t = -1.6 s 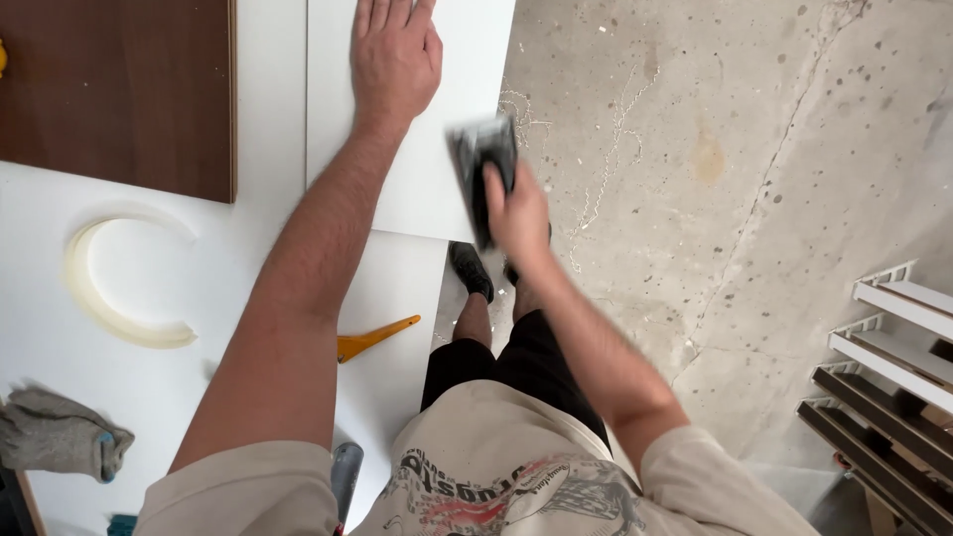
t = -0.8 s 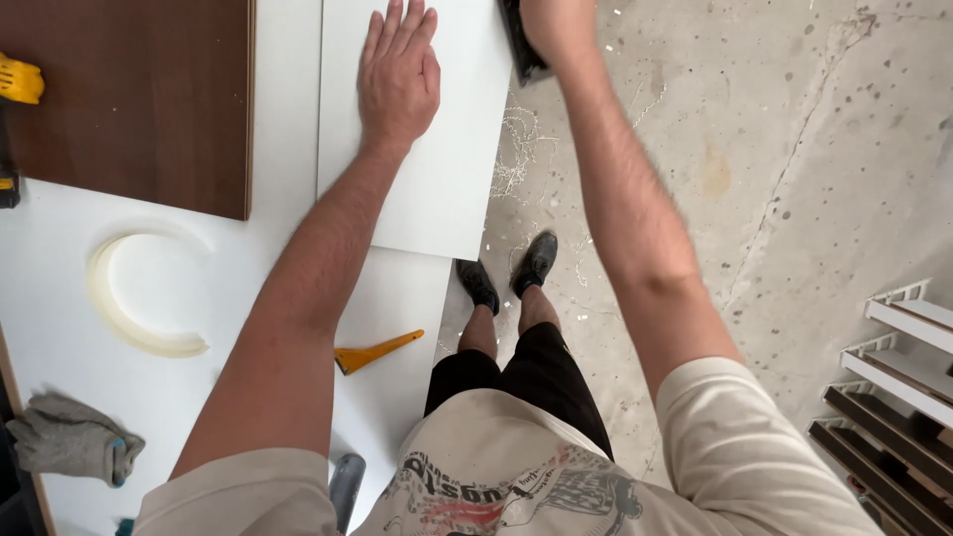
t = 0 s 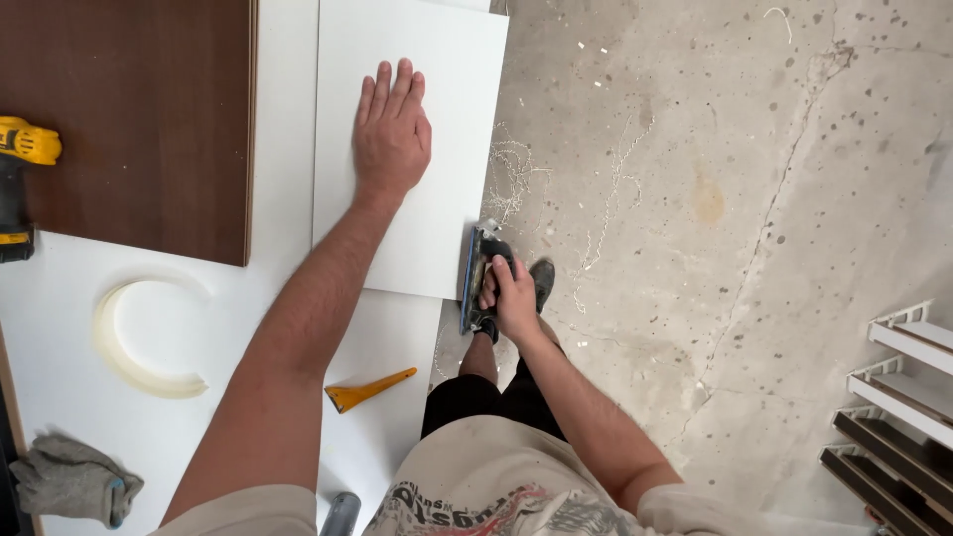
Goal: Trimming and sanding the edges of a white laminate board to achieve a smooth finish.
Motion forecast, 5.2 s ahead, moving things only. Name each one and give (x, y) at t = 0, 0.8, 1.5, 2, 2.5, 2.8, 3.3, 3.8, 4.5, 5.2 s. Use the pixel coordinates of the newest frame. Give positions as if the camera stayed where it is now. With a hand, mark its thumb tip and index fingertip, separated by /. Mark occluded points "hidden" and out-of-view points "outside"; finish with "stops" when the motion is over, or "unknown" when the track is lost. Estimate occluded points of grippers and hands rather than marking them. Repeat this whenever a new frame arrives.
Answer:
white laminate board: (405, 149) (405, 149) (405, 149) (405, 149) (405, 149) (405, 149) (410, 143) (613, 109) (464, 184) (420, 163)
black hand sander: (482, 280) (503, 99) (394, 346) (383, 361) stops
left hand: (417, 108)/(421, 75) (416, 113)/(422, 81) (416, 110)/(422, 80) (412, 114)/(420, 87) (419, 108)/(428, 80) (420, 112)/(428, 85) (359, 112)/(316, 92) (531, 174)/(491, 101) (369, 222)/(375, 192) (378, 191)/(349, 155)
right hand: (499, 240)/(493, 254) (505, 100)/(512, 106) (353, 363)/(362, 370) (479, 172)/(454, 133) unknown

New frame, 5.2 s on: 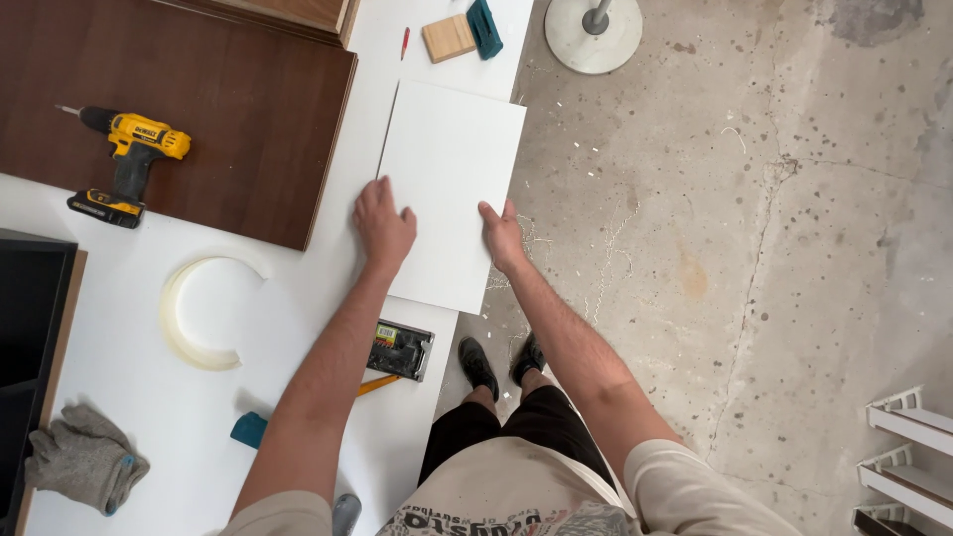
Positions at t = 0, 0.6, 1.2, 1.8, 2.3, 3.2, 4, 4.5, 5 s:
teal edge trimmer: (484, 28) (483, 21) (520, 287) (481, 321) (488, 288) (569, 107) (424, 394) (551, 290) (407, 415)
left hand: (407, 212)/(388, 181) (476, 166)/(456, 132) (475, 174)/(455, 139) (473, 167)/(453, 148) (474, 169)/(455, 133) (472, 175)/(456, 140) unknown
right hand: (480, 201)/(486, 197) (490, 38)/(502, 25) (520, 293)/(523, 277) (484, 318)/(488, 307) (490, 284)/(495, 276) (584, 84)/(598, 106) (417, 413)/(409, 385) (548, 295)/(558, 277) (418, 426)/(398, 402)

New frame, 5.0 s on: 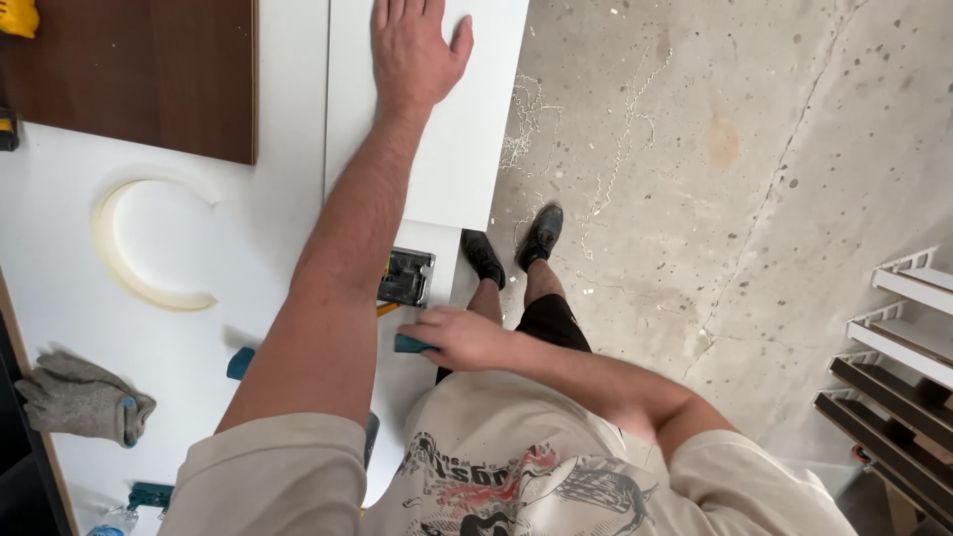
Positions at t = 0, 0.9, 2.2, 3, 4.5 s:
black hand sander: (402, 277) (549, 217) (428, 246) (408, 249) (408, 249)
teal edge trimmer: (415, 344) (377, 343) stops
orange scraper: (386, 310) (386, 310) (386, 310) (415, 287) (477, 241)
right hand: (428, 350)/(404, 327) (573, 195)/(554, 203) (391, 275)/(387, 282) (424, 313)/(422, 302) (471, 235)/(462, 240)

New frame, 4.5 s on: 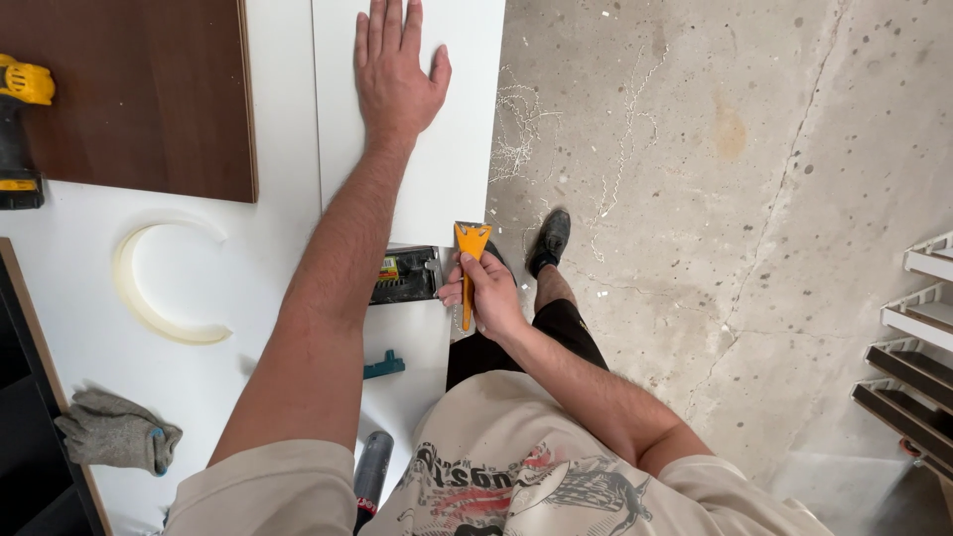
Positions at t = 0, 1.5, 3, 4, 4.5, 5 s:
orange scraper: (469, 264) (492, 118) (509, 5) (553, 215) (397, 345) (401, 343)
left hand: (439, 46)/outside (438, 51)/(415, 2) (436, 55)/(415, 6) (433, 52)/(411, 4) (436, 44)/(415, 39) unknown
right hand: (465, 256)/(458, 261) (486, 107)/(477, 117) outside/(487, 7) (547, 220)/(556, 202) (410, 354)/(397, 340) (384, 301)/(383, 298)

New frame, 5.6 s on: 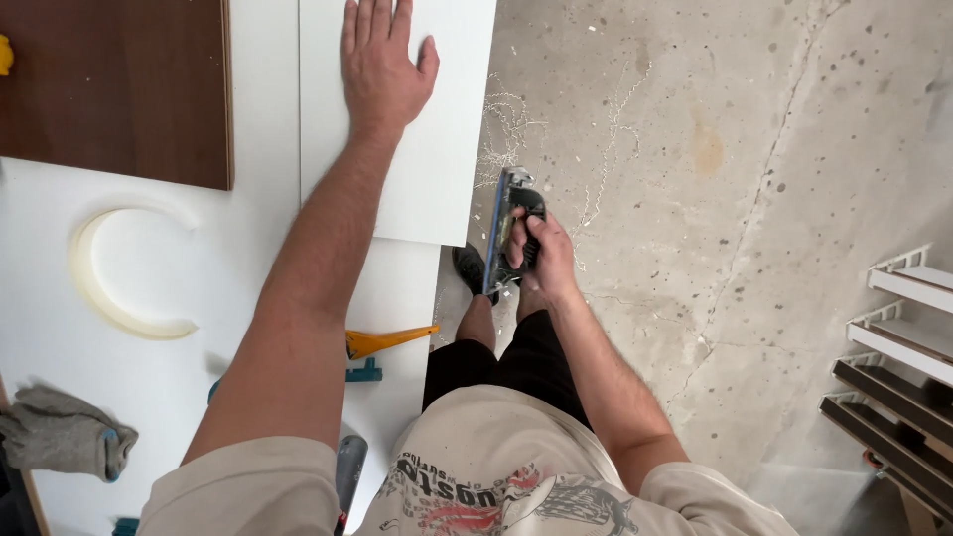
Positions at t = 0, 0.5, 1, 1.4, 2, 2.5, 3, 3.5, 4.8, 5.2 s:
black hand sander: (511, 234) (500, 69) (498, 83) (483, 147) (505, 50) (501, 18) (493, 89) (494, 26) (475, 167) (514, 11)
left hand: (426, 37)/outside (431, 39)/outside (426, 40)/outside (416, 37)/outside (429, 42)/outside (428, 50)/outside (427, 49)/outside (425, 42)/outside (411, 30)/(410, 36) (415, 30)/outside
right hand: (532, 217)/(516, 215) (519, 59)/(512, 77) (507, 69)/(505, 86) (489, 137)/(491, 142) (515, 37)/(511, 52) (521, 0)/(510, 16) (508, 43)/(504, 61) outside/(501, 10) (472, 153)/(484, 134) outside/(522, 26)

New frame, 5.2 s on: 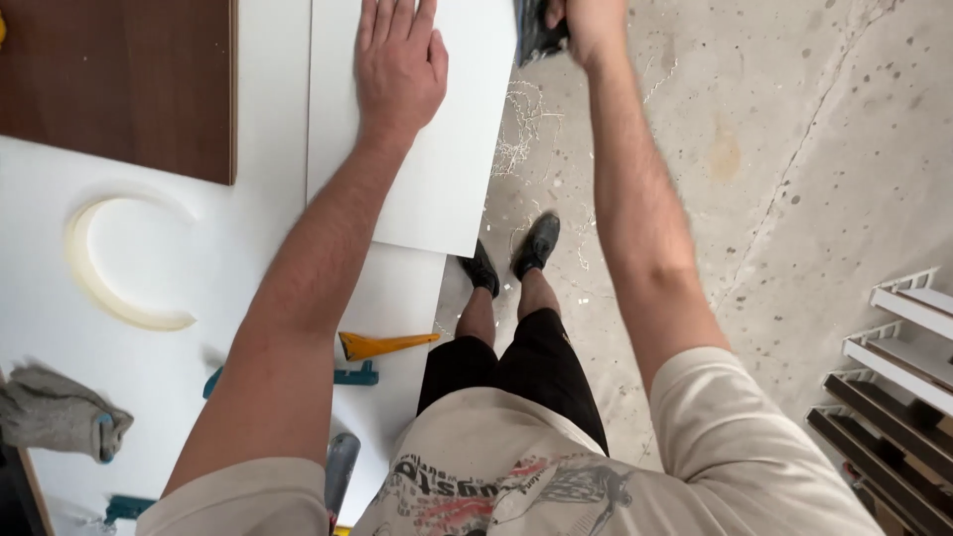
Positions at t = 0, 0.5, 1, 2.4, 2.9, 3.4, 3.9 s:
black hand sander: (539, 22) (532, 6) (519, 58) (516, 22) (497, 85) (487, 280) (531, 25)
left hand: (433, 36)/outside (430, 43)/outside (422, 41)/outside (419, 27)/outside (423, 38)/(418, 58) (419, 40)/(422, 38) (412, 36)/(418, 9)
right hand: outside/(546, 40) outside/(556, 4) (525, 37)/(529, 58) outside (486, 55)/(506, 65) (492, 276)/(494, 283) (532, 10)/(530, 47)

